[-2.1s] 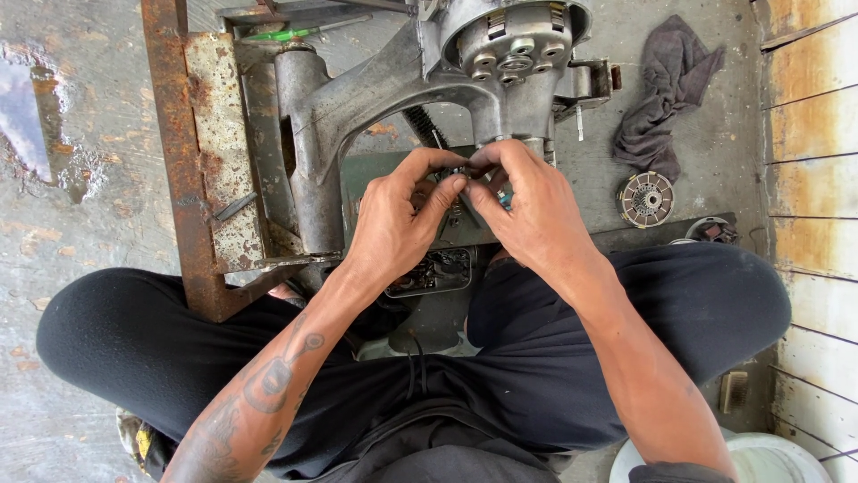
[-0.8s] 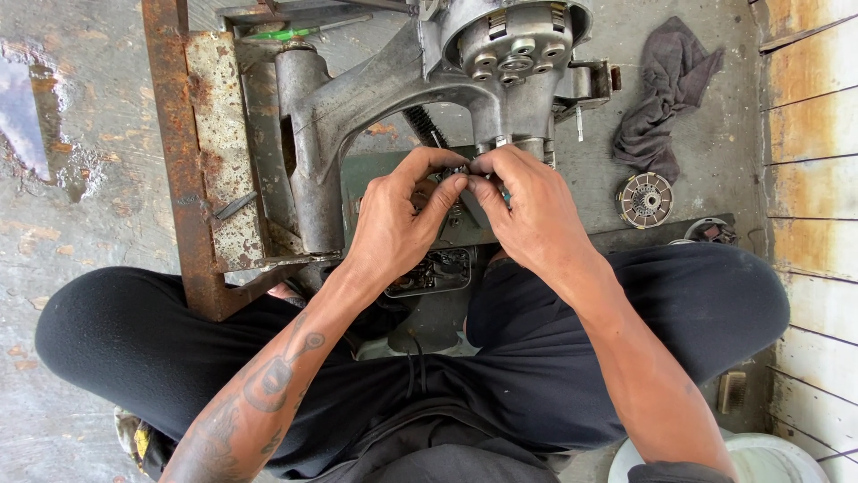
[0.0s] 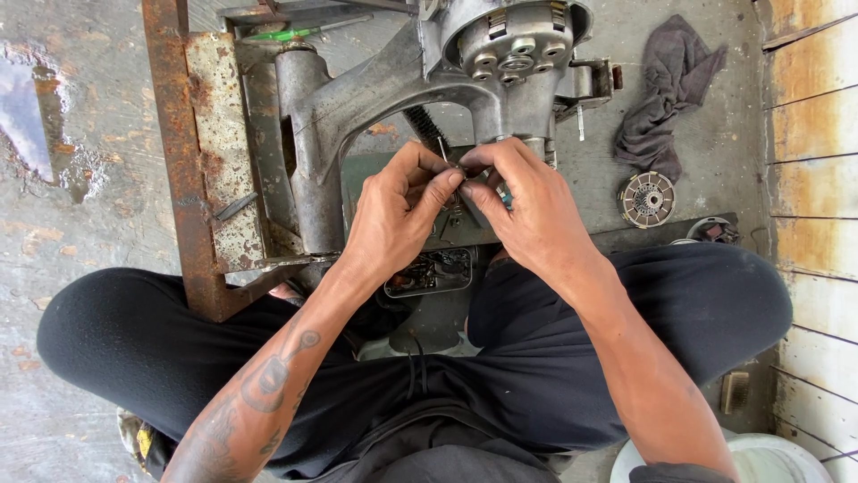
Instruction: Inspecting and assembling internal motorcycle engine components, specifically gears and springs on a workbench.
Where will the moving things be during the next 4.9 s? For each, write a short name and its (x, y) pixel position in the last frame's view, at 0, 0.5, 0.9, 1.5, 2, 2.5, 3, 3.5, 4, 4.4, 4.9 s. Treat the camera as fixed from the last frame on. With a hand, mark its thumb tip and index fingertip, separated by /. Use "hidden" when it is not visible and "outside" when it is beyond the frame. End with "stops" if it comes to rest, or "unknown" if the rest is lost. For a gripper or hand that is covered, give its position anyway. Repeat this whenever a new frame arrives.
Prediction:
left hand: (451, 173)/(450, 174) (452, 171)/(455, 179) (445, 172)/(454, 178) (442, 171)/(454, 177) (447, 173)/(458, 179) (445, 170)/(456, 177) (446, 167)/(460, 176) (446, 169)/(467, 170) (439, 164)/(449, 164) stops
right hand: (461, 182)/(462, 162) (461, 186)/(468, 173) (446, 195)/(456, 157) (446, 201)/(454, 160) (452, 200)/(453, 161) (446, 196)/(450, 152) (452, 191)/(448, 157) (456, 187)/(454, 150) (451, 185)/(471, 157) (455, 182)/(464, 170) (464, 174)/(463, 166)

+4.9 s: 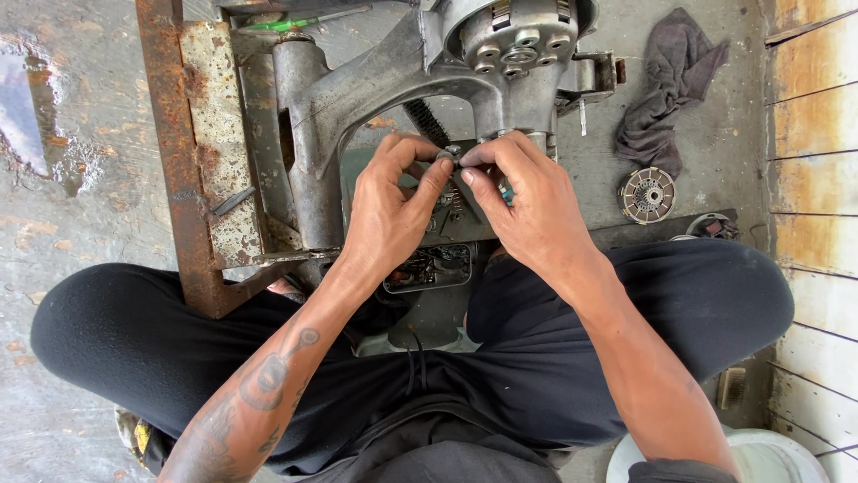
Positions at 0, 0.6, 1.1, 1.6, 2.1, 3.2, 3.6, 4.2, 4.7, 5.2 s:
left hand: (443, 159)/(444, 160) (439, 164)/(444, 167) (439, 161)/(447, 166) (437, 162)/(448, 167) (437, 165)/(448, 170) (439, 164)/(451, 174) (439, 163)/(454, 174) (444, 165)/(454, 176) (440, 163)/(452, 169) (437, 151)/(454, 160)
right hand: (465, 170)/(464, 163) (462, 175)/(464, 149) (464, 169)/(458, 147) (459, 176)/(451, 152) (462, 182)/(451, 154) (455, 186)/(454, 155) (453, 189)/(453, 153) (455, 184)/(451, 153) (457, 183)/(458, 151) (464, 168)/(457, 136)

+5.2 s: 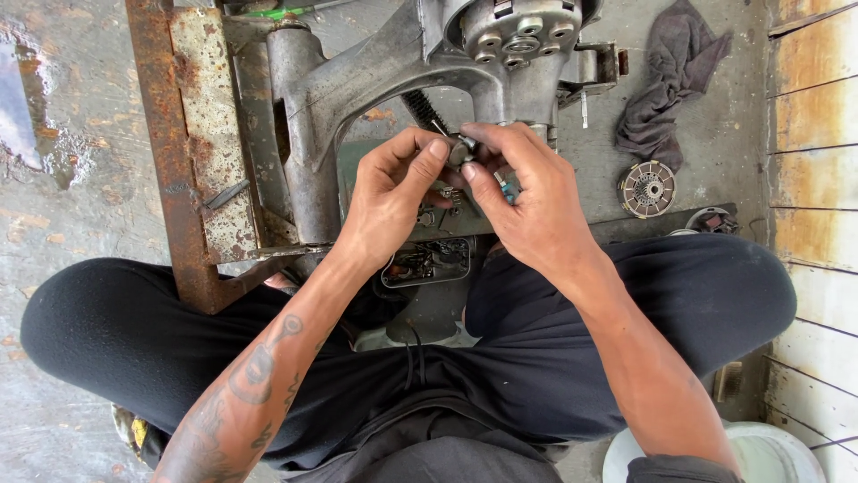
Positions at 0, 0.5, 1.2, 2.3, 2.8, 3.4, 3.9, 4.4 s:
small metal cap with thin rod: (460, 152) (472, 146) (459, 159) (447, 160) (521, 181) (529, 210) (516, 210) (514, 213)
left hand: (440, 145)/(457, 154) (460, 161)/(462, 113) (453, 183)/(464, 122) (428, 183)/(433, 142) (440, 210)/(447, 177) (431, 184)/(443, 182) (437, 225)/(441, 201) (443, 226)/(444, 221)
right hand: (467, 162)/(460, 129) (482, 162)/(474, 128) (465, 178)/(467, 138) (449, 184)/(445, 136) (527, 203)/(530, 159) (535, 229)/(538, 196) (523, 230)/(527, 198) (520, 232)/(525, 203)

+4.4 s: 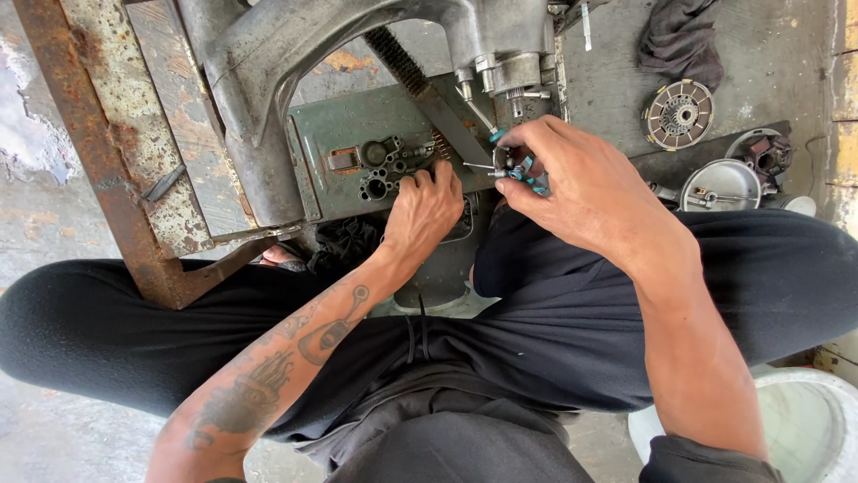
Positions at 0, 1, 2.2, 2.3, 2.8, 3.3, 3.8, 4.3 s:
small metal cap with thin rod: (501, 164) (495, 172) (505, 128) (502, 123) (500, 124) (499, 109) (480, 106) (479, 93)
gray square metal slide: hidden hidden (430, 120) (429, 117) (423, 111) (410, 103) stops
left hand: (433, 180)/(433, 174) (416, 179)/(416, 179) (422, 143)/(438, 128) (417, 140)/(430, 137) (392, 105)/(439, 108) (382, 96)/(423, 107) (389, 92)/(428, 110) (403, 82)/(416, 112)
right hand: (510, 188)/(516, 149) (501, 195)/(511, 159) (500, 165)/(512, 100) (495, 161)/(507, 94) (495, 147)/(497, 87) (489, 131)/(491, 68) (474, 130)/(470, 68) (480, 119)/(470, 57)

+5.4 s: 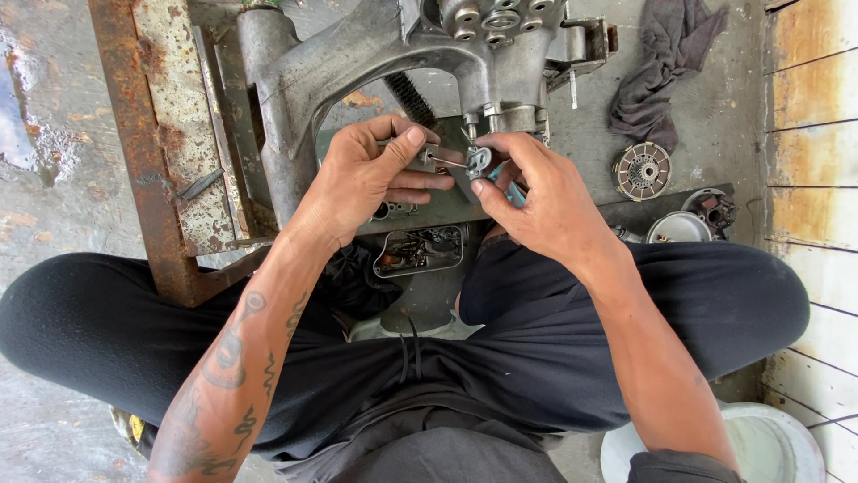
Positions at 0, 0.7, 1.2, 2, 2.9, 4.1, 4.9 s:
small metal cap with thin rod: (479, 161) (461, 164) (438, 140) (440, 138) (468, 157) (485, 145) (466, 147)
gray square metal slide: (422, 157) (418, 151) (392, 130) (392, 130) (425, 150) stops
metal coil spring: hidden hidden hidden (438, 197) (530, 118) (511, 155) (499, 157)
left hand: (417, 130)/(432, 143) (411, 126)/(424, 138) (382, 111)/(393, 117) (383, 109)/(396, 117) (411, 125)/(433, 130) (413, 132)/(429, 129) (404, 123)/(424, 129)
right hand: (483, 183)/(481, 146) (472, 177)/(474, 136) (457, 202)/(448, 162) (449, 217)/(446, 187) (511, 143)/(538, 101) (465, 163)/(472, 143) (460, 164)/(462, 157)

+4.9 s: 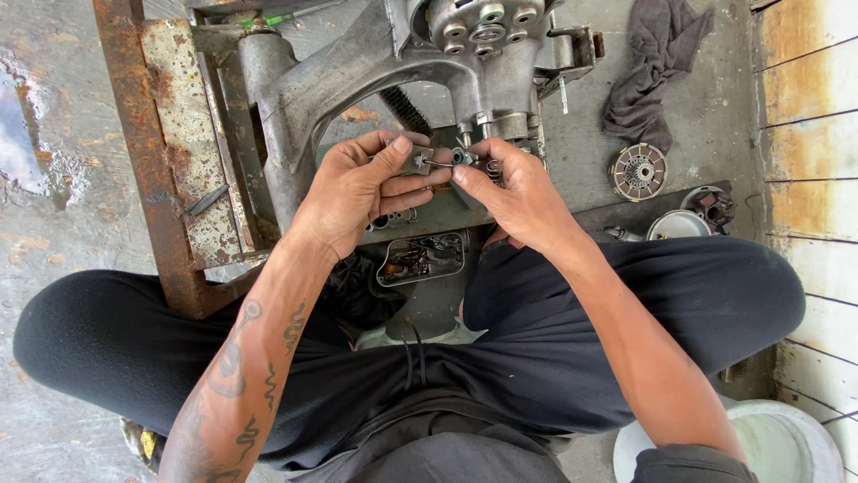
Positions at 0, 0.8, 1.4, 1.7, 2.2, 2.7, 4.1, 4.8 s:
metal coil spring: (493, 168) (499, 133) (450, 164) (449, 166) (448, 168) (446, 165) (447, 163) (435, 165)
left hand: (402, 139)/(422, 144) (401, 137)/(420, 140) (404, 145)/(419, 141) (404, 143)/(419, 141) (407, 145)/(420, 143) (413, 150)/(422, 141) stops
right hand: (457, 175)/(459, 169) (492, 141)/(485, 113) (450, 174)/(443, 151) (442, 177)/(444, 157) (439, 177)/(438, 161) (443, 171)/(445, 154) (447, 166)/(448, 151) (447, 173)/(440, 169)

